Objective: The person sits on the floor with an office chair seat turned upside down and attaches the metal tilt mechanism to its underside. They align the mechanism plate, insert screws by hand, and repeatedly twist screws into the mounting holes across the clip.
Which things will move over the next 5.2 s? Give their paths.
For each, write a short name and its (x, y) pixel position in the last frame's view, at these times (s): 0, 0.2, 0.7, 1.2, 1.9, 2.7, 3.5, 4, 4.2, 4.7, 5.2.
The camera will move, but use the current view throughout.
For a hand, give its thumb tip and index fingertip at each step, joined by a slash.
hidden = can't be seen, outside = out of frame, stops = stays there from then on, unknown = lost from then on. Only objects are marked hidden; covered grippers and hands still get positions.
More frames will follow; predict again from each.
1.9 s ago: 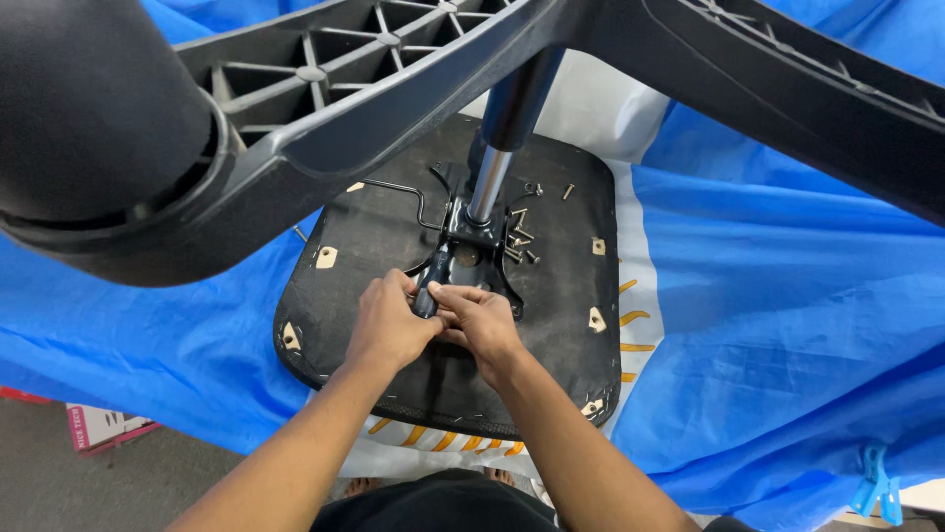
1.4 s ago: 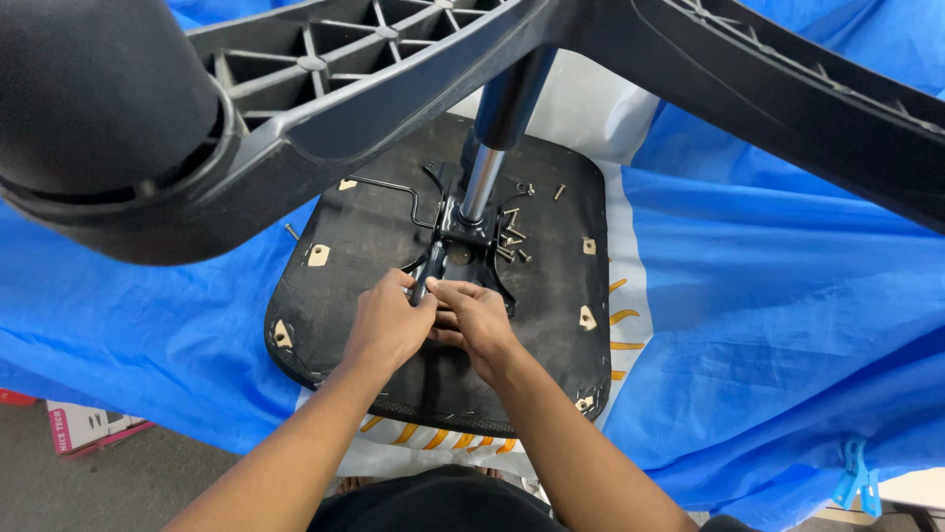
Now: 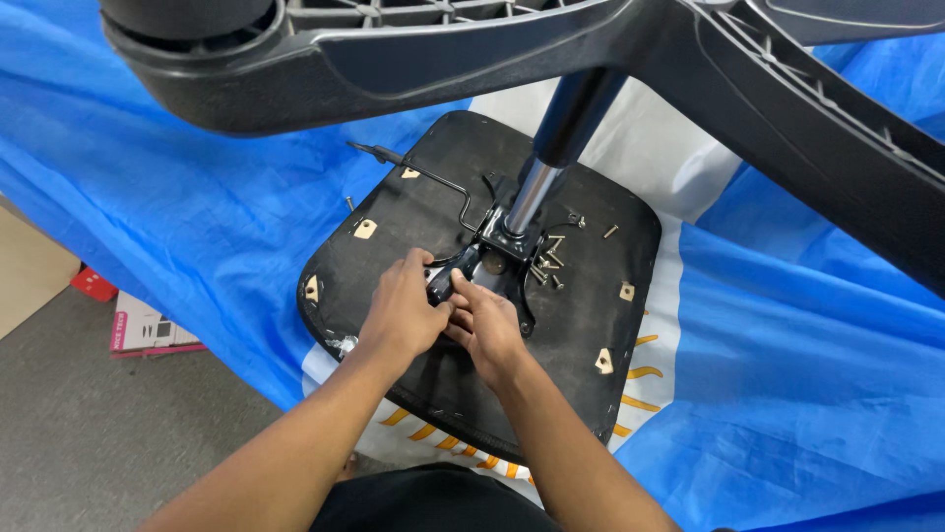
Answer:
left hand: (450, 300)/(430, 258) (445, 301)/(431, 273) (440, 289)/(427, 272) (455, 303)/(429, 287) (444, 308)/(430, 269) (449, 287)/(429, 276) (448, 300)/(428, 266) (453, 294)/(436, 270) (458, 311)/(438, 266) (462, 301)/(438, 269) (465, 307)/(434, 277)

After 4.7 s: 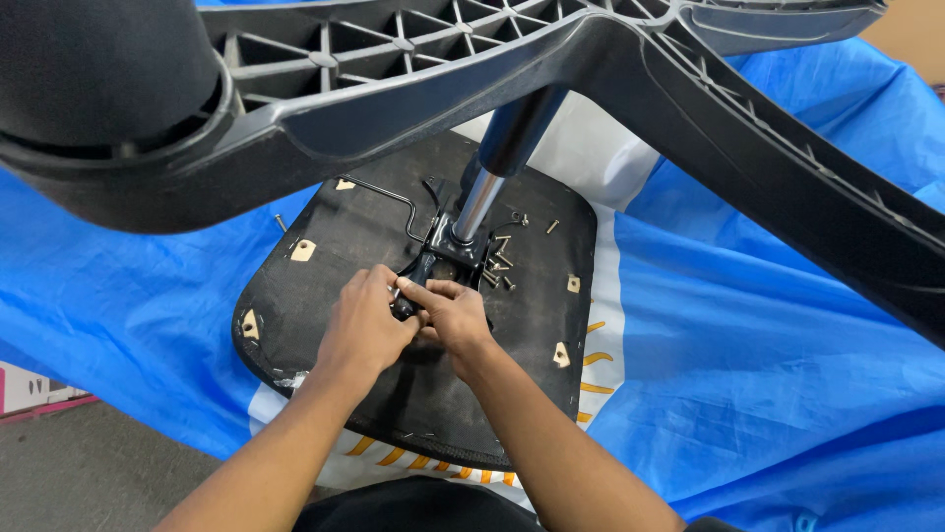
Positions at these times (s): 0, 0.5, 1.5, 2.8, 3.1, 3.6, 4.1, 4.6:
left hand: (423, 315)/(394, 284) (426, 320)/(390, 293) (412, 321)/(388, 287) (421, 322)/(388, 298) (407, 309)/(388, 295) (407, 319)/(385, 303) (418, 319)/(390, 295) (424, 325)/(394, 294)

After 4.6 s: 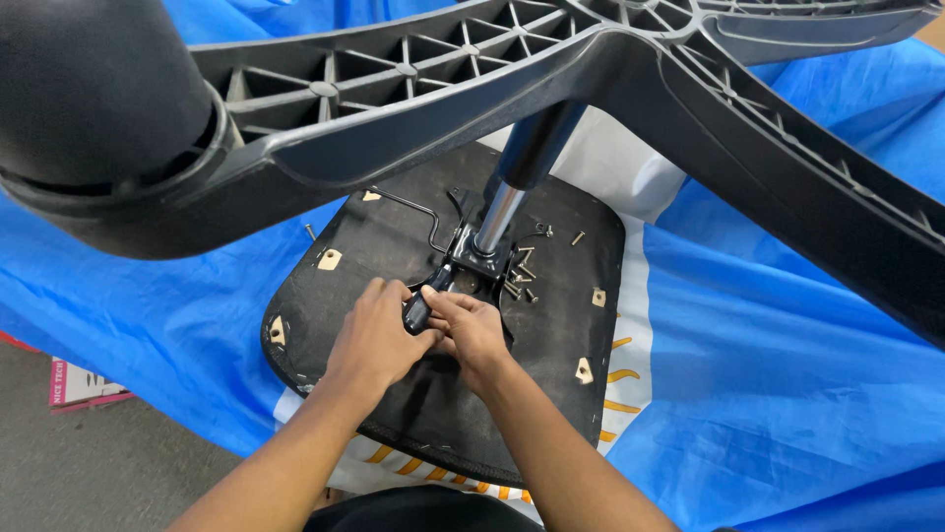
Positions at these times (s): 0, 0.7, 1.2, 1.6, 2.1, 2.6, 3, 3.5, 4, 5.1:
left hand: (435, 332)/(407, 299) (422, 311)/(407, 300) (414, 311)/(397, 306) (415, 310)/(396, 305) (416, 302)/(399, 297) (416, 315)/(395, 304) (414, 301)/(398, 295) (429, 312)/(403, 299) (431, 321)/(406, 306) (434, 302)/(429, 321)
right hand: (431, 290)/(424, 302) (436, 288)/(425, 297) (428, 286)/(420, 301) (430, 287)/(422, 295) (432, 286)/(420, 294) (421, 284)/(419, 296) (431, 288)/(419, 291) (435, 291)/(431, 289) (439, 298)/(443, 290) (428, 299)/(434, 308)

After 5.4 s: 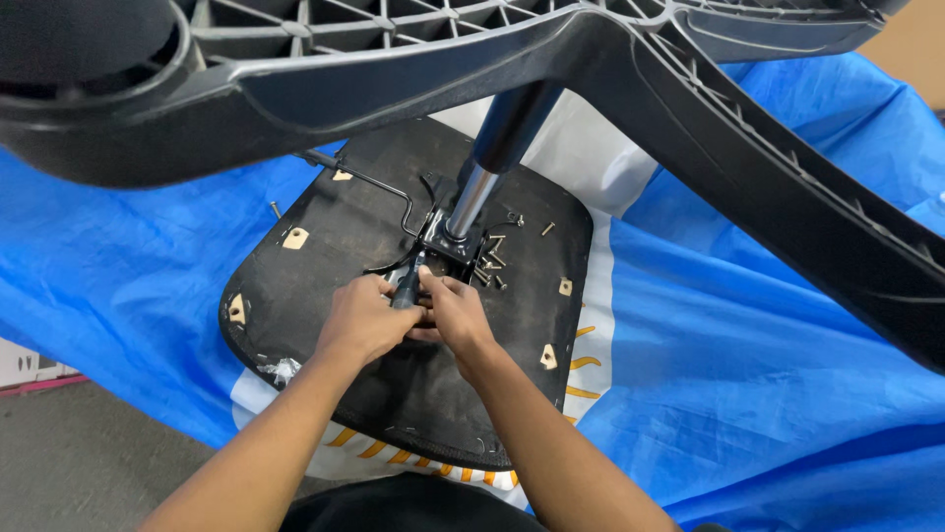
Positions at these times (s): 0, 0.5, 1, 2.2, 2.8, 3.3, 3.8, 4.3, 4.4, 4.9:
left hand: (412, 316)/(398, 307) (421, 324)/(398, 307) (414, 319)/(376, 284) (394, 293)/(367, 297) (414, 329)/(382, 320) (424, 324)/(392, 317) (419, 314)/(390, 298) (426, 313)/(400, 309) (432, 325)/(409, 319) (432, 324)/(402, 323)
right hand: (421, 277)/(413, 296) (406, 278)/(400, 292) (402, 281)/(396, 296) (402, 277)/(392, 292) (404, 281)/(401, 301) (404, 285)/(404, 304) (400, 284)/(397, 296) (411, 282)/(408, 284) (406, 283)/(408, 288) (412, 289)/(427, 279)

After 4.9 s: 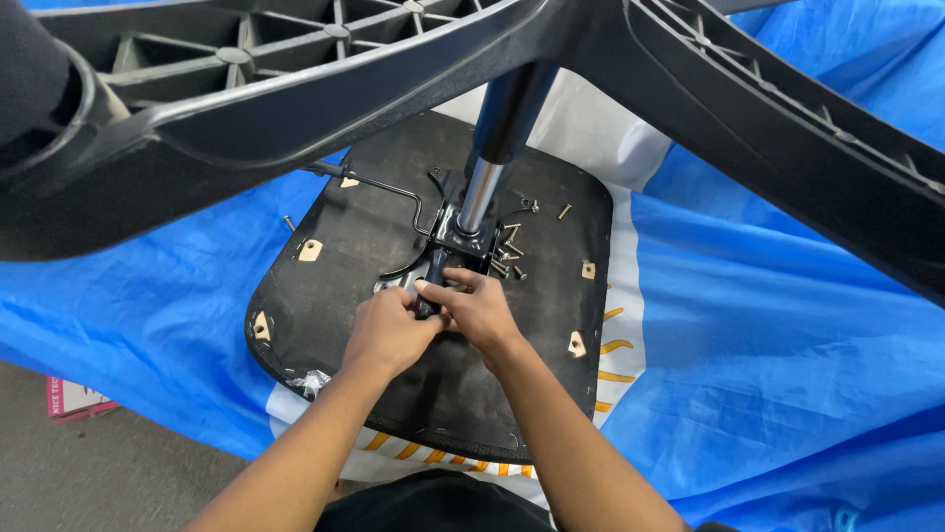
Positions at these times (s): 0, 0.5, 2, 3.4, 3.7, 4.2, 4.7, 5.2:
left hand: (446, 321)/(417, 321) (439, 315)/(410, 314) (430, 307)/(400, 294) (431, 307)/(398, 295) (436, 312)/(407, 322) (435, 314)/(406, 329) (426, 305)/(393, 292) (426, 299)/(394, 284)
right hand: (424, 287)/(440, 276) (425, 282)/(429, 281) (438, 275)/(427, 282) (426, 279)/(424, 283) (418, 278)/(423, 288) (421, 275)/(419, 290) (428, 271)/(420, 285) (434, 268)/(429, 281)

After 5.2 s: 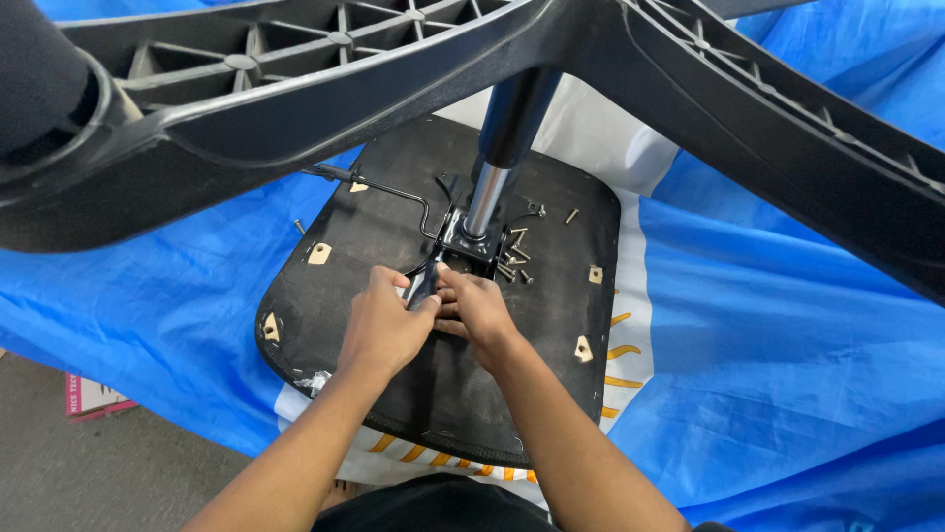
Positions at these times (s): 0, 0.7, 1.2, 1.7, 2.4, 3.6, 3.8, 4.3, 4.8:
left hand: (432, 301)/(400, 286) (426, 298)/(413, 299) (426, 297)/(409, 297) (430, 305)/(414, 306) (432, 305)/(409, 295) (442, 319)/(419, 323) (433, 307)/(416, 301) (441, 317)/(411, 305) (449, 324)/(416, 316)
right hand: (440, 270)/(435, 284) (438, 277)/(430, 283) (436, 282)/(430, 274) (433, 282)/(430, 284) (437, 278)/(426, 291) (428, 281)/(431, 290) (431, 283)/(429, 290) (426, 283)/(431, 289) (422, 283)/(426, 295)

